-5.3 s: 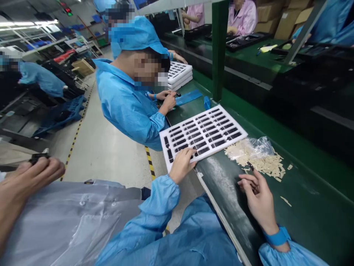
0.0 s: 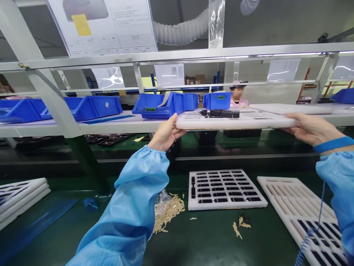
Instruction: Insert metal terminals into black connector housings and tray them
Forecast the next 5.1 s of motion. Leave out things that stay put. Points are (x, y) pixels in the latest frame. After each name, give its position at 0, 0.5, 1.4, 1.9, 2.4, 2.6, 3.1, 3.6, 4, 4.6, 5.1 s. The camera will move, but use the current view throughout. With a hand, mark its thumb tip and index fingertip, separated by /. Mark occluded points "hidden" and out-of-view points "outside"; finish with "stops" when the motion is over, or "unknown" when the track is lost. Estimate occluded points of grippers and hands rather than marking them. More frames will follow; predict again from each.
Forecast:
white foam tray with black parts piled on top: (235, 120) (260, 139) (228, 180) (227, 177) stops
stack of flat black parts: hidden hidden hidden hidden (305, 227) (306, 228) (295, 220) (253, 209) (251, 209) (251, 213) (297, 221)
left hand: (177, 114)/(182, 119) (179, 147)/(177, 134) (192, 195)/(193, 185) (196, 202)/(197, 195) (234, 249)/(247, 253) (234, 249)/(246, 252) (246, 237)/(254, 231) (250, 216)/(253, 200) (248, 213)/(253, 199) (250, 220)/(256, 206) (258, 264)/(268, 258)

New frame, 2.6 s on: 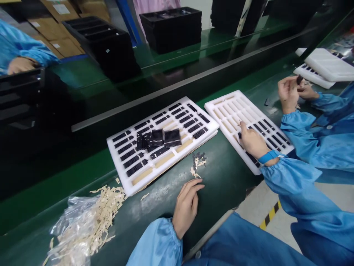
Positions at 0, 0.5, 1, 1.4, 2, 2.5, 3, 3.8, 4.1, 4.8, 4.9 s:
white foam tray of black parts: (171, 158) (171, 158) (171, 158) (171, 158) (171, 158) (171, 158) (171, 158) (171, 158) (171, 158) (180, 160) (180, 160)
stack of flat black parts: (241, 137) (242, 145) (209, 169) (206, 170) (206, 169) (236, 135) (239, 137) hidden hidden hidden hidden
left hand: (194, 193)/(205, 189) (204, 187)/(210, 177) (206, 178)/(207, 160) (204, 178)/(208, 160) (206, 177)/(211, 159) (215, 195)/(221, 184) (211, 195)/(217, 186) (122, 166)/(112, 159) unknown
right hand: (242, 138)/(242, 122) (242, 141)/(245, 127) (218, 166)/(223, 143) (218, 167)/(222, 144) (214, 166)/(220, 145) (237, 139)/(238, 120) (240, 139)/(238, 126) (207, 117)/(211, 105) (197, 114)/(202, 111) (199, 118)/(203, 117) (202, 120)/(204, 117)

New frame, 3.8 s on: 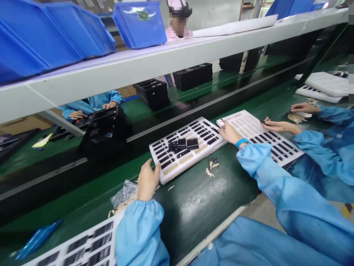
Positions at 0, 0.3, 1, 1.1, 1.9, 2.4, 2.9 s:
white foam tray with black parts piled on top: (187, 146) (188, 146) (188, 146) (188, 146) (226, 122) (269, 125) (272, 127)
right hand: (218, 130)/(221, 121) (210, 129)/(214, 127) (212, 130)/(215, 130) (214, 131)/(216, 130) (273, 141)/(276, 134) (297, 161)/(317, 159) (288, 161)/(305, 159)

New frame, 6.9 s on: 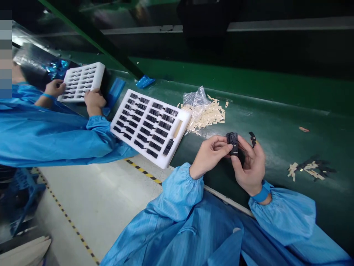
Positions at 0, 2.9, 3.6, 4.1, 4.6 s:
white foam tray of black parts: (81, 81) (81, 81) (81, 81) (81, 81) (150, 125)
left hand: (236, 146)/(229, 144) (161, 160)/(162, 156) (169, 155)/(166, 151) (144, 160)/(148, 163) unknown

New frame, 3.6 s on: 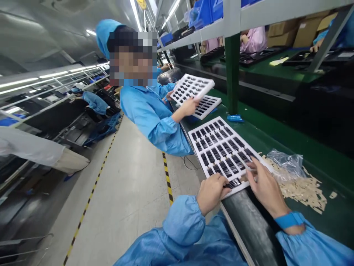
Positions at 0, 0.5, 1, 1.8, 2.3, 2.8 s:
white foam tray of black parts: (192, 89) (192, 89) (217, 149) (213, 139) stops
stack of flat black parts: hidden hidden (251, 155) (264, 155) (238, 165) (238, 164)
left hand: (230, 190)/(228, 184) (206, 175)/(205, 179) unknown
right hand: (249, 171)/(250, 157) (253, 160)/(263, 150) (257, 161)/(260, 145) (256, 155)/(271, 146) (244, 168)/(254, 158) (247, 166)/(253, 158)

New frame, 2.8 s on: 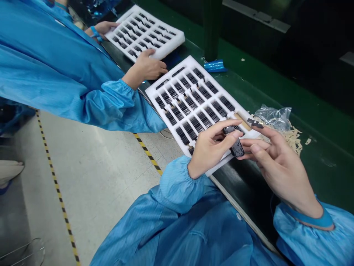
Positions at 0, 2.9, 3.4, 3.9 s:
white foam tray of black parts: (195, 108) (207, 109) (316, 126) outside
right hand: (250, 144)/(252, 128) (231, 138)/(247, 124) (349, 208)/outside unknown

